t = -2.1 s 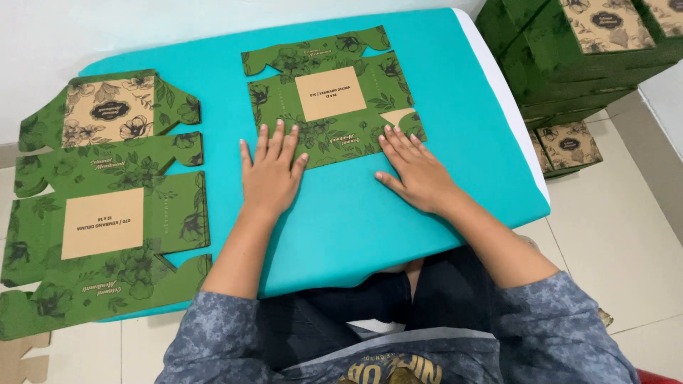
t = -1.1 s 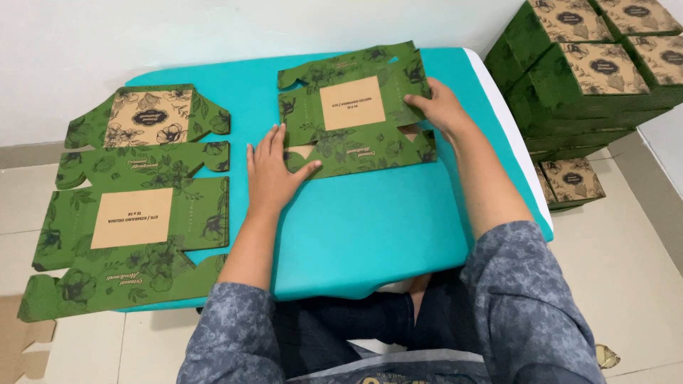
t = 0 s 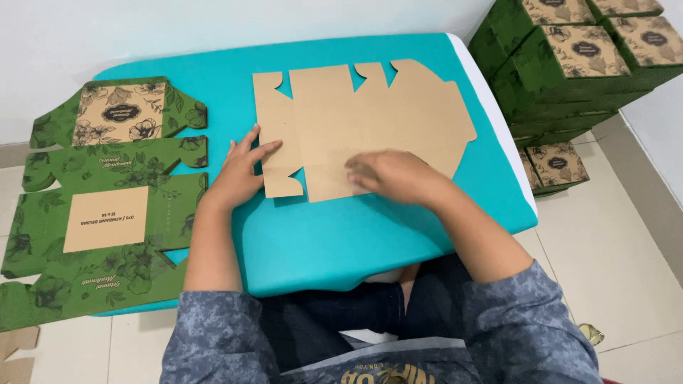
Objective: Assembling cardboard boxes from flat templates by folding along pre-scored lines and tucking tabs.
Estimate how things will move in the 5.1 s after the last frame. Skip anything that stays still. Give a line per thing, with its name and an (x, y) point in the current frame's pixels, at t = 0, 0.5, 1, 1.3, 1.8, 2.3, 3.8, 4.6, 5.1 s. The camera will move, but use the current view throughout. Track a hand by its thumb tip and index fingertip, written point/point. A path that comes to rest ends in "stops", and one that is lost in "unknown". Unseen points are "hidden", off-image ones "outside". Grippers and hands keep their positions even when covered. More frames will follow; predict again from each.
left hand: (282, 174)/(282, 141) (277, 169)/(270, 153) (271, 158)/(270, 144) (270, 165)/(270, 145) (272, 166)/(271, 146) (293, 181)/(287, 168) (294, 162)/(281, 169) (294, 164)/(283, 167) (362, 171)/(359, 150)
right hand: (356, 180)/(354, 165) (331, 173)/(324, 142) (298, 193)/(282, 174) (298, 187)/(284, 173) (348, 146)/(342, 139) (370, 172)/(359, 136) (364, 164)/(359, 162) (376, 168)/(372, 166) (400, 155)/(389, 143)

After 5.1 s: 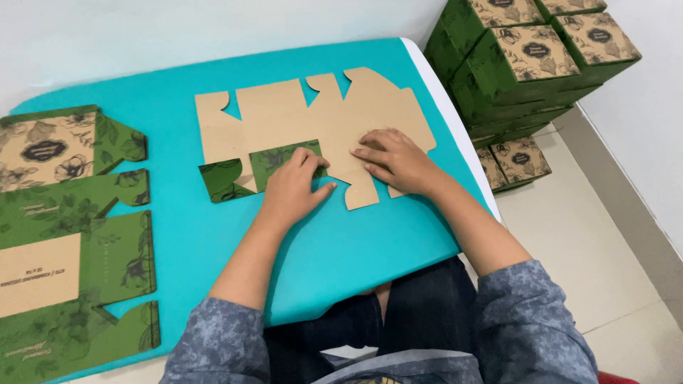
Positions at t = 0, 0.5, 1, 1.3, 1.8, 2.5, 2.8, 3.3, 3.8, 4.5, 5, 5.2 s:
green and brown cardboard box template: (316, 135) (315, 132) (312, 132) (312, 133) (311, 134) (303, 134) (305, 138) (301, 136) (304, 140) (293, 178) (295, 159) (294, 156)
left hand: (330, 188)/(325, 166) (334, 169)/(322, 167) (335, 168)/(328, 165) (335, 171)/(330, 164) (332, 171)/(327, 165) (334, 173)/(334, 168) (373, 201)/(374, 169) (379, 200)/(371, 168) (379, 207)/(372, 174) (294, 255)/(280, 238) (300, 265)/(287, 232) (292, 259)/(287, 235)
right hand: (368, 166)/(355, 154) (364, 176)/(362, 158) (351, 184)/(342, 169) (351, 177)/(348, 170) (384, 155)/(377, 153) (413, 154)/(405, 152) (405, 147)/(411, 144) (376, 180)/(369, 152) (392, 181)/(397, 155) (323, 296)/(313, 261) (310, 267)/(305, 244) (307, 254)/(307, 243)

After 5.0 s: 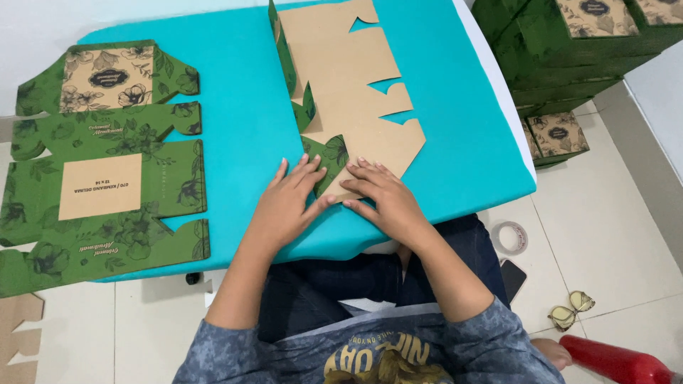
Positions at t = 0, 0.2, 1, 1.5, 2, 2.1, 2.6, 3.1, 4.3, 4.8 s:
green and brown cardboard box template: (344, 98) (343, 96) (343, 91) (344, 91) (383, 115) (384, 117) (388, 116) (365, 124) stops
left hand: (336, 200)/(325, 171) (329, 193)/(325, 173) (319, 185)/(324, 170) (335, 191)/(324, 169) (307, 184)/(277, 151) (318, 190)/(297, 161) (332, 212)/(314, 176) (281, 208)/(270, 170) (302, 195)/(274, 161) (305, 201)/(280, 164)
right hand: (344, 205)/(341, 184) (342, 193)/(343, 184) (352, 212)/(357, 171) (362, 205)/(376, 167) (320, 256)/(325, 210) (326, 252)/(324, 206) (386, 202)/(366, 183) (341, 200)/(321, 188) (294, 183)/(276, 148) (307, 204)/(312, 163)

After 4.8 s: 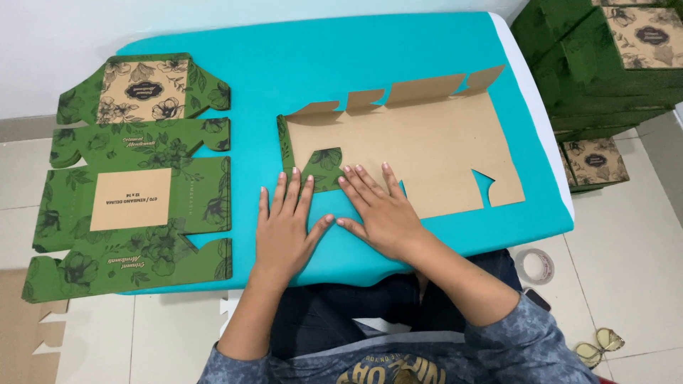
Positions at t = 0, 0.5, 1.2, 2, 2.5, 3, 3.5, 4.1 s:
left hand: (334, 217)/(310, 178) (337, 214)/(311, 176) (383, 215)/(352, 176) (386, 218)/(360, 186) (386, 215)/(366, 178) stops
right hand: (336, 220)/(341, 178) (399, 203)/(390, 175) (404, 200)/(396, 180) (399, 199)/(393, 175) (382, 204)/(381, 173) (383, 193)/(394, 175) (395, 198)/(397, 179) (397, 200)/(398, 181)

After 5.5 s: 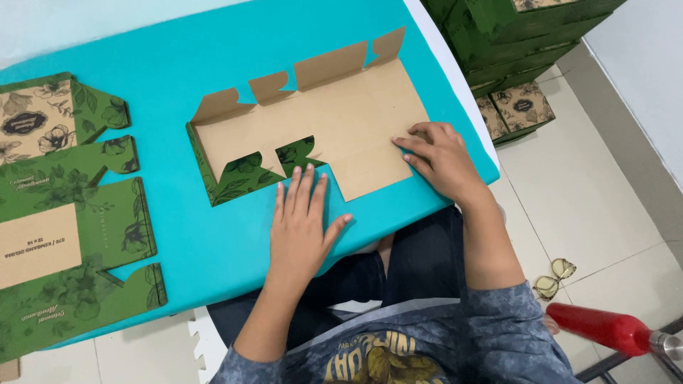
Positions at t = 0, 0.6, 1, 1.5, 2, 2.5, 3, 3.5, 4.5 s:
green and brown cardboard box template: (309, 123) (303, 121) (301, 121) (302, 122) (304, 121) (301, 124) (293, 123) stops
left hand: (353, 215)/(324, 177) (351, 194)/(316, 162) (356, 194)/(328, 157) (347, 187)/(329, 163) (348, 189)/(330, 161) (361, 198)/(333, 164) (397, 182)/(384, 141) (402, 171)/(384, 145) (403, 175)/(380, 149)
right hand: (407, 155)/(396, 142) (398, 148)/(393, 143) (379, 133)/(396, 119) (347, 180)/(335, 164) (393, 142)/(386, 146) (390, 159)/(378, 147) (395, 162)/(381, 151) (452, 151)/(438, 139) (431, 142)/(430, 139)

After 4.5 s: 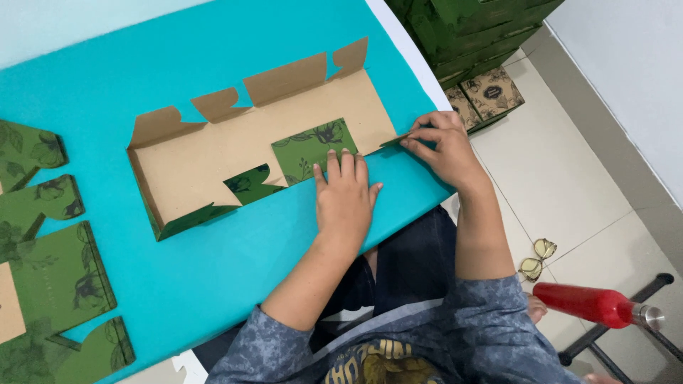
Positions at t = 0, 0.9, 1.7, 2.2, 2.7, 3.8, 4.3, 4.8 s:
green and brown cardboard box template: (261, 141) (260, 140) (270, 140) (273, 140) (273, 142) (267, 153) (255, 155) (248, 153)
left hand: (381, 182)/(354, 157) (386, 181)/(365, 151) (386, 182)/(369, 152) (360, 148)/(329, 113) (341, 140)/(337, 120) (356, 149)/(356, 134) (324, 157)/(327, 117) (321, 167)/(317, 153)
right hand: (406, 144)/(406, 141) (388, 132)/(405, 125) (391, 130)/(402, 108) (445, 95)/(395, 115) (366, 88)/(351, 61) (365, 98)/(350, 74) (356, 152)/(345, 139) (355, 155)/(350, 150)

